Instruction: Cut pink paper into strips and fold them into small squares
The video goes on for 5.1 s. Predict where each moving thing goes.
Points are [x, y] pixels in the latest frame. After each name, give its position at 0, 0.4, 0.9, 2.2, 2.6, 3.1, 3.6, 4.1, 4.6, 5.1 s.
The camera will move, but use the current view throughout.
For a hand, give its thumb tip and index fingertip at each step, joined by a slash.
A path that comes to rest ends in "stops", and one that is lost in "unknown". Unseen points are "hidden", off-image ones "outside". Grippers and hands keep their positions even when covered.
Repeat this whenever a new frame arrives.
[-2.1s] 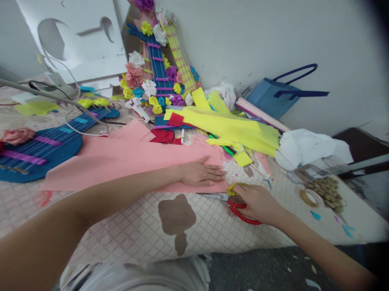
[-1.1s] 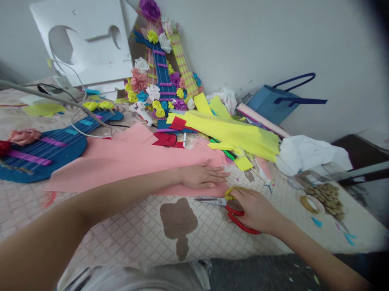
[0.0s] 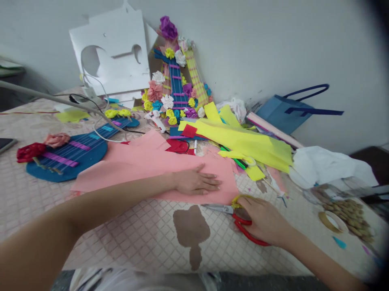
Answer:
scissors with red and yellow handles: [235, 212] [231, 212] [228, 210] [223, 211] [220, 211] [219, 210] [214, 209] [211, 208] [209, 209] [207, 207]
left hand: [208, 195]/[223, 191] [208, 195]/[223, 191] [208, 195]/[222, 191] [208, 195]/[221, 191] [189, 195]/[205, 190] stops
right hand: [238, 221]/[237, 211] [236, 221]/[238, 213] [232, 219]/[233, 211] [227, 222]/[227, 210] [224, 219]/[223, 208] [224, 217]/[222, 210] [218, 216]/[217, 207] [212, 218]/[214, 207] [215, 216]/[213, 206] [207, 220]/[210, 205]

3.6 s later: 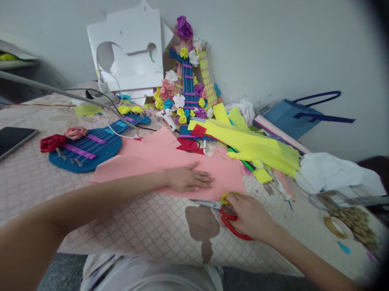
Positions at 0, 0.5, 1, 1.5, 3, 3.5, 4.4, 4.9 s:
scissors with red and yellow handles: [222, 207] [220, 206] [218, 207] [216, 205] [210, 205] [209, 204] [203, 204] [227, 209]
left hand: [201, 192]/[215, 188] [200, 192]/[215, 188] [200, 192]/[215, 189] [200, 192]/[216, 188] [200, 191]/[214, 188] [186, 188]/[201, 184] [186, 188]/[201, 185] [158, 198]/[174, 193]
right hand: [227, 214]/[226, 206] [222, 216]/[223, 205] [224, 214]/[222, 205] [217, 218]/[219, 203] [211, 220]/[214, 205] [209, 220]/[213, 202] [203, 216]/[208, 204] [233, 211]/[228, 205]

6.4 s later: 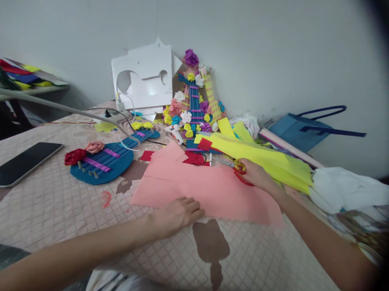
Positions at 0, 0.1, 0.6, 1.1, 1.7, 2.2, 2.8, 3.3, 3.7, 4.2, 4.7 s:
scissors with red and yellow handles: [236, 167] [238, 165] [247, 211] [251, 239] [258, 235] [261, 239] [255, 231] [255, 228] [244, 224] [239, 223] [239, 222]
left hand: [193, 218]/[202, 217] [197, 217]/[207, 216] [197, 195]/[206, 194] [217, 216]/[217, 209] [217, 208]/[218, 208] [222, 213]/[220, 212] [221, 209]/[220, 209] [223, 210]/[221, 209] [205, 193]/[209, 194] [202, 210]/[217, 204] [206, 212]/[221, 208]
right hand: [236, 169]/[237, 167] [239, 168]/[240, 165] [250, 219]/[246, 207] [259, 247]/[250, 233] [265, 240]/[259, 229] [267, 245]/[262, 235] [261, 236]/[256, 226] [260, 234]/[256, 224] [248, 230]/[246, 220] [245, 229]/[242, 219] [244, 229]/[243, 218]

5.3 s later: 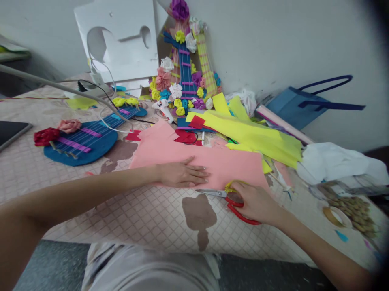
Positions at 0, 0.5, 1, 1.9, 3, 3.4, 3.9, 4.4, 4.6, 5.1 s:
scissors with red and yellow handles: [228, 196] [228, 198] [228, 196] [224, 195] [217, 194] [214, 195] [210, 194] [209, 194] [208, 194] [203, 194]
left hand: [195, 187]/[211, 184] [194, 188]/[211, 184] [188, 181]/[204, 177] [185, 182]/[201, 179] [175, 177]/[190, 174] [175, 179]/[190, 175] [168, 176]/[184, 171] stops
right hand: [231, 202]/[229, 192] [232, 202]/[231, 194] [231, 202]/[230, 192] [227, 202]/[228, 192] [217, 202]/[219, 190] [216, 202]/[218, 193] [210, 208]/[213, 191] [211, 206]/[213, 192] [209, 209]/[211, 191] [204, 204]/[206, 191]

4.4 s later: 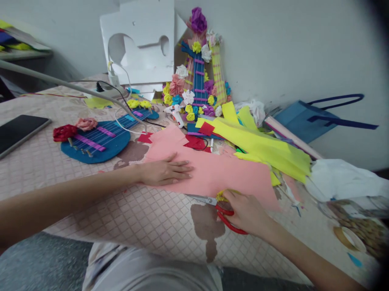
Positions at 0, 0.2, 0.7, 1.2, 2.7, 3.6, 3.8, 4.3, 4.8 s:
scissors with red and yellow handles: [218, 203] [217, 203] [211, 202] [210, 201] [201, 200] [196, 197] [194, 196] [192, 197] [185, 194]
left hand: [178, 183]/[194, 178] [178, 181]/[193, 177] [178, 180]/[193, 177] [174, 178]/[189, 174] [166, 176]/[181, 170] [163, 176]/[178, 170] [162, 175]/[177, 169] [162, 175]/[176, 169] [157, 174]/[171, 168]
right hand: [219, 215]/[222, 201] [217, 218]/[220, 199] [212, 212]/[215, 199] [209, 215]/[214, 198] [200, 215]/[205, 197] [197, 208]/[201, 194] [195, 206]/[198, 193] [194, 205]/[198, 194] [186, 205]/[191, 192]

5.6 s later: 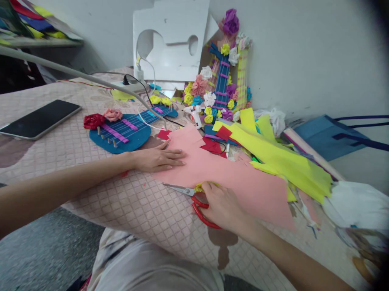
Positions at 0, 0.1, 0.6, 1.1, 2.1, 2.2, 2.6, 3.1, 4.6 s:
scissors with red and yellow handles: [195, 195] [196, 195] [193, 194] [193, 193] [186, 190] [183, 189] [182, 191] [203, 219] [206, 220]
large pink paper sheet: [224, 178] [224, 178] [224, 178] [224, 178] [223, 177] [222, 178] [223, 178] [222, 179] [263, 149]
left hand: [172, 169]/[186, 166] [172, 169]/[187, 165] [169, 166]/[184, 162] [169, 165]/[183, 161] [168, 165]/[183, 161] [168, 165]/[182, 161] [168, 166]/[183, 161] [175, 162]/[185, 157] [185, 169]/[179, 167]
right hand: [196, 202]/[201, 192] [198, 203]/[202, 193] [193, 204]/[200, 191] [194, 202]/[200, 190] [188, 198]/[192, 187] [183, 198]/[190, 186] [182, 200]/[190, 190] [213, 229]/[207, 217] [291, 133]/[287, 137]

